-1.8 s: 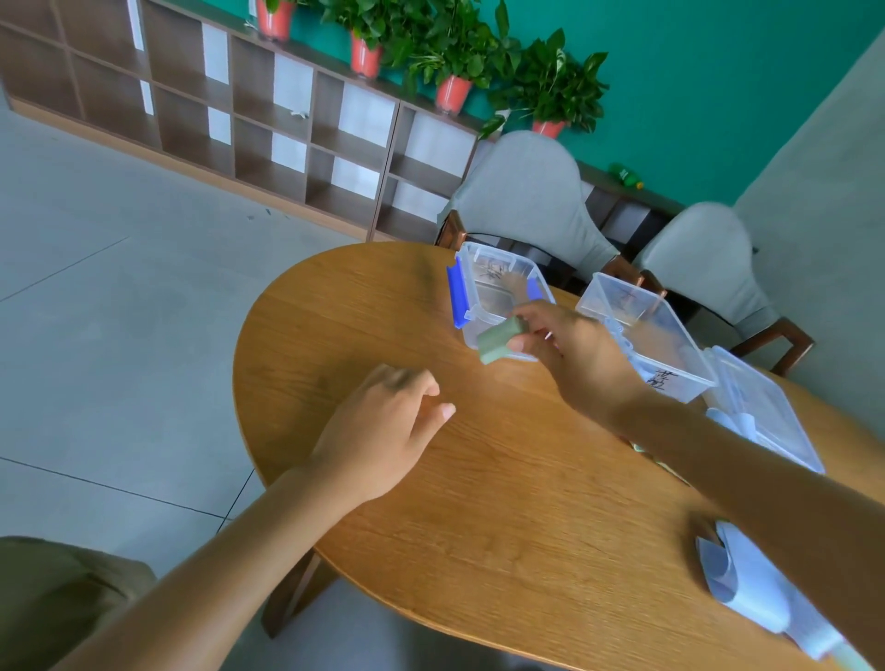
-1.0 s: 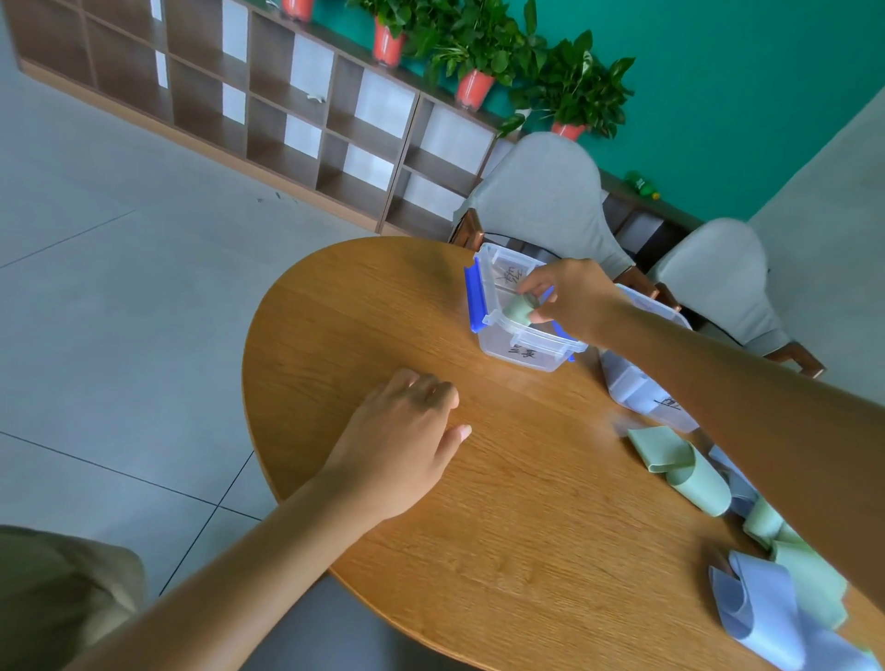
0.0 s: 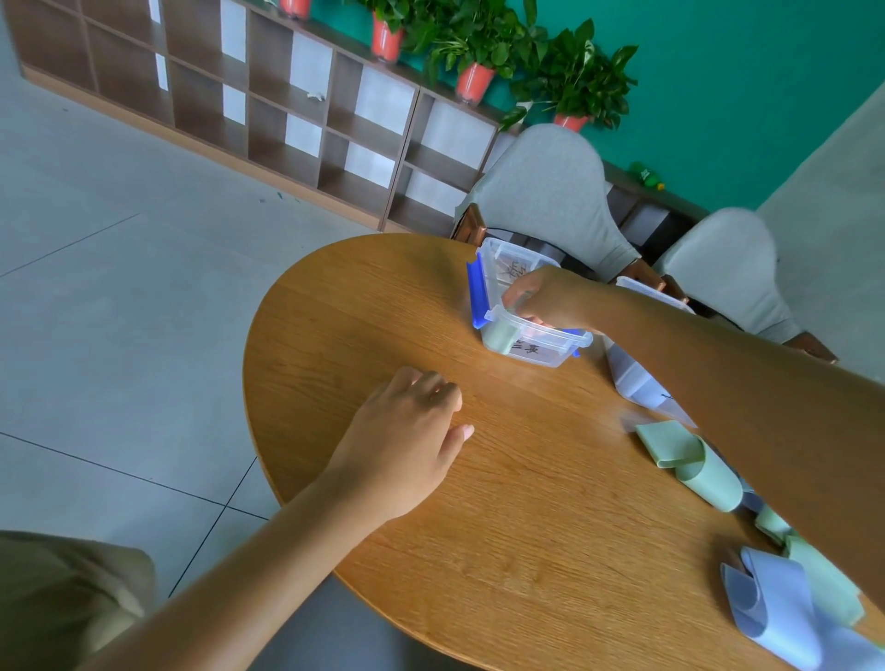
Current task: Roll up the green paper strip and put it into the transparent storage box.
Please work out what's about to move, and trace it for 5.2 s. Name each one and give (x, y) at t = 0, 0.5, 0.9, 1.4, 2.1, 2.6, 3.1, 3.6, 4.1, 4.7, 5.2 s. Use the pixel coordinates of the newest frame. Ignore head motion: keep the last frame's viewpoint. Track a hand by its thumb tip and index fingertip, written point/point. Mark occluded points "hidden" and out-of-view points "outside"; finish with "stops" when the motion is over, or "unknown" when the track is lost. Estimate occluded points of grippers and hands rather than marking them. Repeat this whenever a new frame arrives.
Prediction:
green paper strip: (694, 463) (694, 463) (694, 463) (694, 463) (659, 446) (720, 502) (541, 523) (495, 437) (451, 425) (437, 444) (420, 432)
left hand: (470, 420)/(454, 407) (470, 419)/(454, 407) (470, 419)/(453, 407) (467, 418)/(454, 407) (466, 427)/(450, 416) (467, 428)/(452, 416) (487, 412)/(487, 416) (424, 329)/(427, 327) (397, 294)/(395, 297) (404, 332)/(416, 315) (381, 408)/(399, 403)
right hand: (522, 306)/(500, 306) (541, 303)/(510, 300) (537, 303)/(510, 302) (551, 289)/(545, 286) (644, 444)/(652, 434) (601, 412)/(597, 407) (510, 421)/(511, 398) (477, 433)/(471, 415) (483, 457)/(481, 423) (451, 483)/(443, 483) (438, 471)/(437, 472)

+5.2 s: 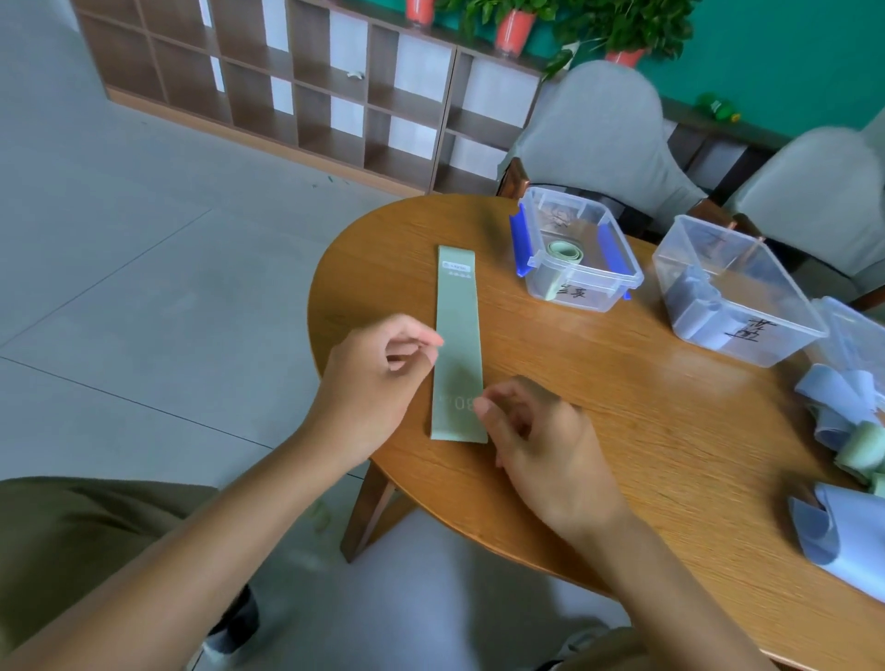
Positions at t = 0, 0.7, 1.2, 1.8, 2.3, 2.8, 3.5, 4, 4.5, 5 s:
green paper strip: (458, 346) (459, 355) (459, 351) (461, 351) (465, 355) (464, 352) (463, 342) (461, 312) (449, 302) (448, 291)
left hand: (428, 345)/(445, 340) (438, 438)/(437, 441) (454, 425)/(436, 434) (442, 421)/(434, 419) (449, 433)/(435, 434) (451, 421)/(435, 424) (449, 376)/(423, 365) (440, 325)/(440, 316) (409, 309)/(422, 306) (437, 334)/(434, 311)
right hand: (484, 400)/(484, 403) (485, 447)/(485, 444) (478, 432)/(485, 437) (489, 423)/(491, 429) (489, 446)/(480, 438) (471, 422)/(475, 427) (482, 380)/(490, 355) (481, 345)/(486, 319) (482, 317)/(482, 274) (482, 273)/(483, 246)

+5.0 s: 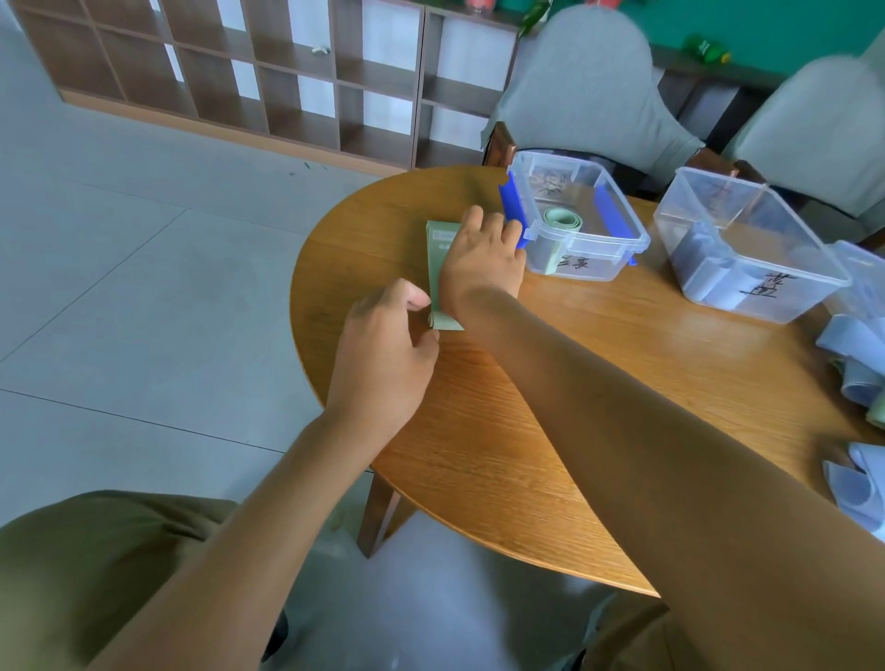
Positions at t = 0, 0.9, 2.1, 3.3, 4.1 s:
green paper strip: (440, 277) (473, 322) (474, 331) (473, 304) (471, 293)
left hand: (433, 323)/(427, 299) (462, 373)/(452, 349) (437, 390)/(454, 356) (433, 358)/(462, 311) (419, 355)/(410, 330)
right hand: (475, 251)/(474, 222) (533, 381)/(511, 361) (492, 424)/(490, 374) (480, 398)/(473, 340) (474, 354)/(468, 302)

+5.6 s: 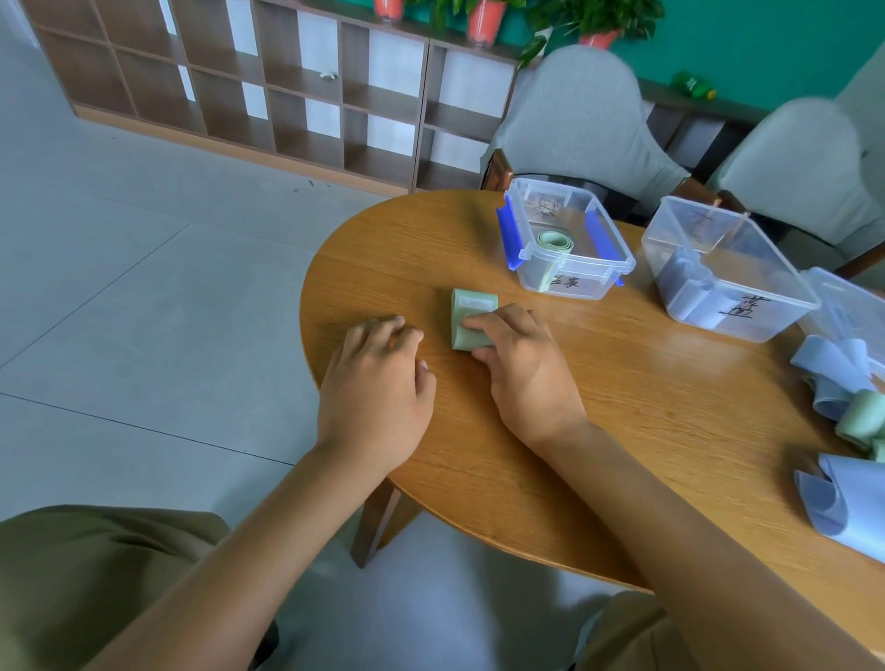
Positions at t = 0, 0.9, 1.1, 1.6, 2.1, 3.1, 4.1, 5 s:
green paper strip: (472, 320) (482, 373) (481, 370) (477, 362) (468, 347) (476, 326) (500, 324) (575, 275)
left hand: (412, 362)/(409, 337) (414, 365)/(409, 336) (415, 364)/(410, 336) (415, 364)/(410, 337) (414, 363)/(408, 343) (422, 350)/(413, 332) (485, 341)/(478, 311) (490, 332)/(490, 317)
right hand: (486, 351)/(472, 323) (517, 420)/(495, 396) (515, 421)/(490, 385) (489, 401)/(480, 363) (475, 363)/(467, 322) (484, 345)/(470, 307) (507, 335)/(496, 292) (602, 269)/(600, 264)

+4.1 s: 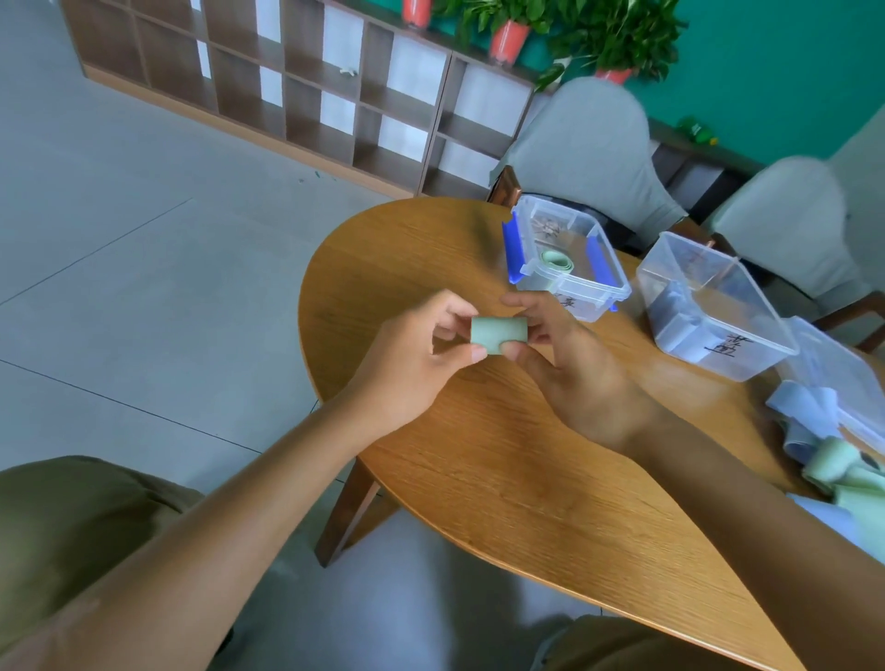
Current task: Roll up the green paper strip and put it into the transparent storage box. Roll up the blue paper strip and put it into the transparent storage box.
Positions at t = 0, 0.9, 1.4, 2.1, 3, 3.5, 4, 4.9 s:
green paper strip: (498, 333) (574, 295) (603, 258) (573, 289) (566, 292) (574, 291) stops
blue paper strip: (827, 515) (827, 515) (827, 515) (827, 515) (827, 515) (827, 515) (827, 515) (859, 565)
left hand: (482, 348)/(477, 318) (487, 340)/(488, 326) (489, 344)/(493, 339) (486, 340)/(494, 341) (485, 338)/(496, 342) (486, 339)/(494, 342) (486, 338)/(494, 342) (491, 357)/(498, 366)
right hand: (504, 345)/(498, 302) (601, 292)/(599, 287) (643, 254)/(620, 242) (590, 281)/(582, 273) (595, 281)/(578, 274) (601, 276)/(581, 273) (591, 258)/(583, 263) (822, 483)/(760, 460)

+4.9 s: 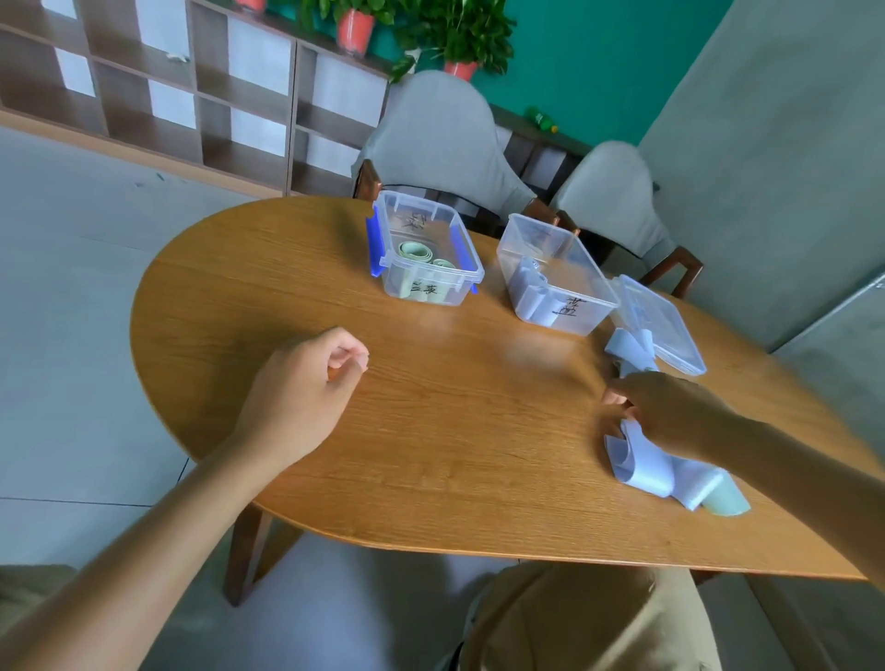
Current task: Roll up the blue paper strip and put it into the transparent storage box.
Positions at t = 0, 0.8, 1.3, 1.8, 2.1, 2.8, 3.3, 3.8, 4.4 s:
blue paper strip: (654, 465) (569, 415) (448, 390) (441, 411) (489, 407) (575, 392) (586, 380) (586, 383) (559, 389)
left hand: (357, 353)/(366, 361) (358, 356)/(366, 362) (382, 355)/(393, 325) (419, 384)/(435, 388) (429, 360)/(420, 394) (475, 305)/(493, 295) (506, 268)/(527, 264) (523, 265)/(527, 259) (503, 278)/(511, 276)
right hand: (642, 407)/(600, 398) (591, 380)/(568, 380) (495, 351)/(480, 350) (481, 362)/(472, 369) (514, 361)/(497, 382) (566, 370)/(557, 376) (572, 408)/(565, 401) (575, 427)/(569, 400) (560, 451)/(553, 409)

